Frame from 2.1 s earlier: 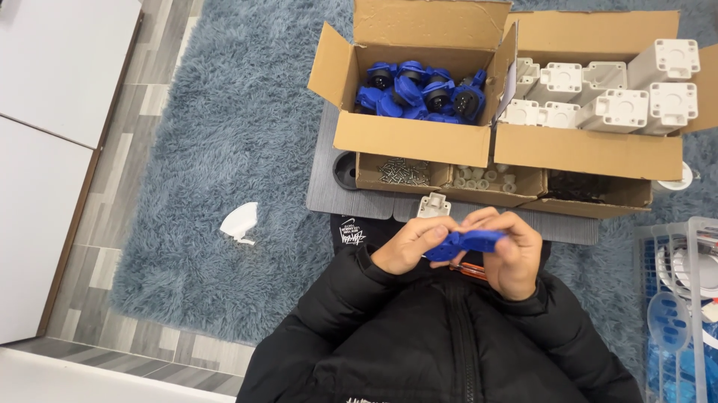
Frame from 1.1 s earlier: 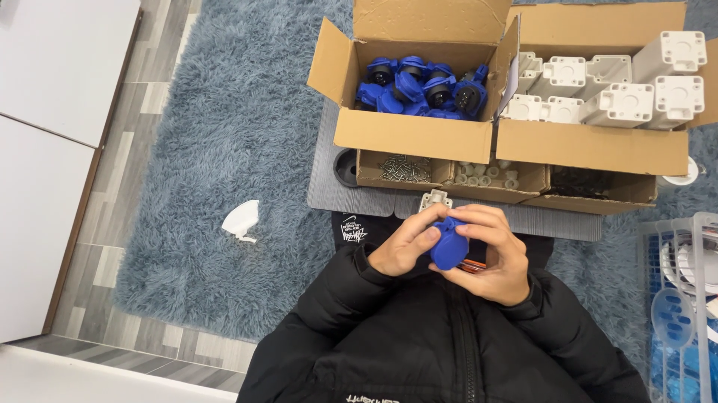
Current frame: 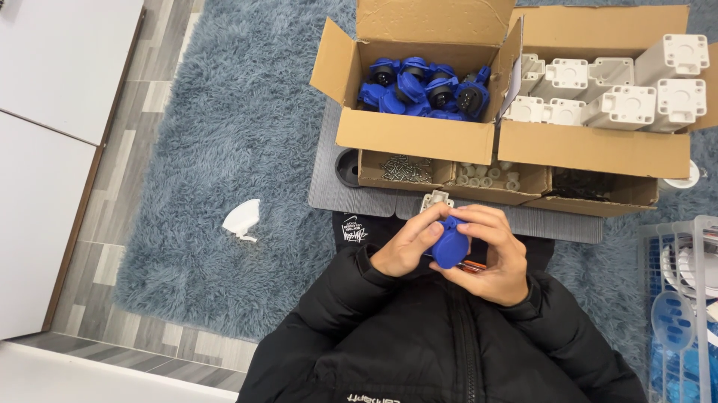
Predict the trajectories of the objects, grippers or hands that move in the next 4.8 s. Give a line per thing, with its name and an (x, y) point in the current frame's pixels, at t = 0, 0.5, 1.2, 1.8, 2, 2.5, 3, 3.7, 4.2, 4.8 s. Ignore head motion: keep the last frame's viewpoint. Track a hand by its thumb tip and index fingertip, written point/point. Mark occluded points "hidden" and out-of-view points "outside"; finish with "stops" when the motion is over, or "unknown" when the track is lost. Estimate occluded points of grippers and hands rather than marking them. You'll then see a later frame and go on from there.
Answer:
blue flip-lid socket with black back: (450, 244) (450, 244) (449, 245) (451, 247) (456, 246) (458, 244) (449, 228) (449, 225) stops
left hand: (444, 226)/(468, 228) (444, 226)/(467, 229) (445, 229)/(469, 231) (439, 222)/(462, 225) (440, 228)/(464, 234) (451, 230)/(470, 238) (452, 235)/(467, 203) (462, 252)/(460, 202) (445, 231)/(459, 212) (439, 229)/(460, 211)
right hand: (431, 261)/(460, 228) (431, 261)/(459, 228) (431, 263)/(459, 228) (431, 269)/(459, 230) (454, 273)/(468, 230) (461, 270)/(471, 223) (436, 245)/(466, 205) (463, 245)/(475, 205) (460, 233)/(471, 205) (455, 231)/(465, 206)

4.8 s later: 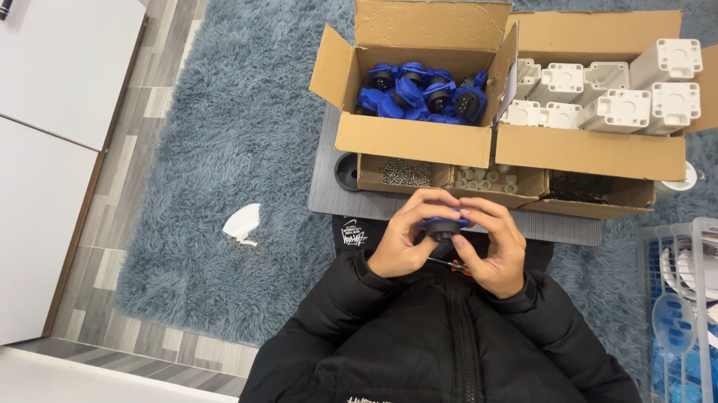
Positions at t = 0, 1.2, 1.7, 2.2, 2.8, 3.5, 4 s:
blue flip-lid socket with black back: (442, 227) (442, 227) (441, 227) (452, 228) (456, 228) (457, 235) (461, 232)
left hand: (437, 232)/(458, 213) (440, 231)/(458, 209) (439, 231)/(458, 208) (449, 240)/(461, 204) (448, 240)/(467, 221) (450, 247)/(459, 225) (453, 247)/(457, 203)
right hand: (453, 234)/(464, 209) (454, 235)/(464, 215) (454, 235)/(464, 214) (477, 230)/(480, 209) (453, 245)/(471, 205) (458, 256)/(472, 209) (439, 255)/(474, 213)

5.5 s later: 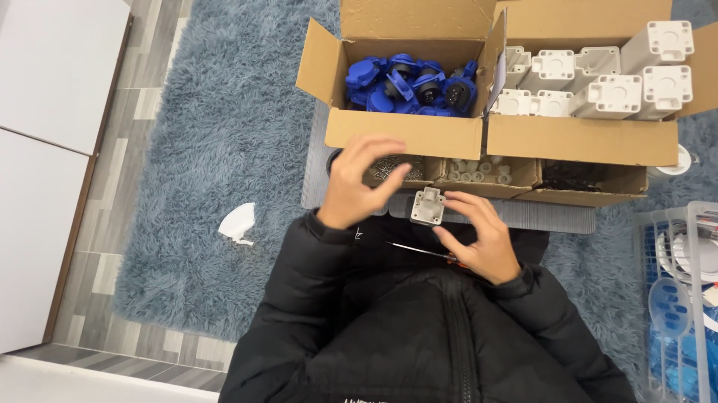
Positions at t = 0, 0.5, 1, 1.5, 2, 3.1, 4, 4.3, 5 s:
white square plastic housing: (427, 207) (432, 208) (433, 231) (438, 224) (434, 224) (435, 222) (436, 219) (425, 212) (421, 215)
left hand: (410, 168)/(406, 151) (403, 213)/(405, 203) (417, 232)/(429, 202) (435, 246)/(431, 199) (431, 246)/(428, 196) (432, 246)/(429, 193) (436, 252)/(435, 204) (430, 243)/(418, 185) (438, 248)/(409, 182)
right hand: (436, 227)/(443, 202) (430, 225)/(436, 219) (435, 249)/(444, 239) (449, 240)/(458, 195) (441, 245)/(454, 209) (455, 262)/(458, 202) (453, 241)/(458, 194) (435, 241)/(466, 191) (438, 253)/(463, 207)

